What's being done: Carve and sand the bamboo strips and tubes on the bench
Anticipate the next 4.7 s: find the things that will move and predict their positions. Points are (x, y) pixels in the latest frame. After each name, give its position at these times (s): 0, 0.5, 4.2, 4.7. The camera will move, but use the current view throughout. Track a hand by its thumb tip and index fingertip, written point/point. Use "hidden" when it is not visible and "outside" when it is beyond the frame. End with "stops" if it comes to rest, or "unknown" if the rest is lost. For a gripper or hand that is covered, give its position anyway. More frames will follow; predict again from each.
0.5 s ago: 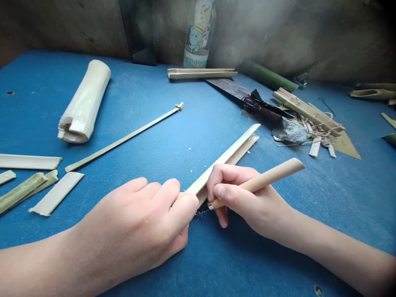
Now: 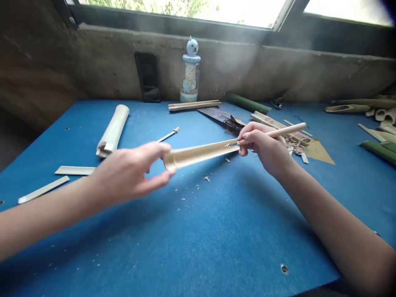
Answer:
split bamboo half-tube: (203, 153) (196, 169) hidden hidden
wooden-handled carving tool: (272, 134) (282, 126) hidden hidden
left hand: (170, 171)/(170, 158) (148, 181)/(162, 180) outside/(289, 270) unknown
right hand: (239, 138)/(239, 143) (244, 128)/(244, 140) unknown

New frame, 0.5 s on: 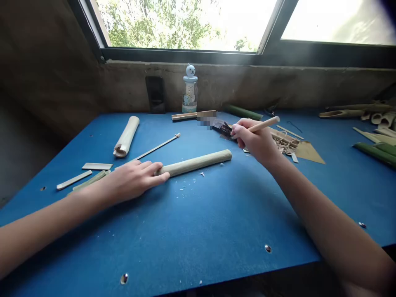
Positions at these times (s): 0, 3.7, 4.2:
left hand: (153, 172)/(164, 173) (266, 285)/(271, 247) unknown

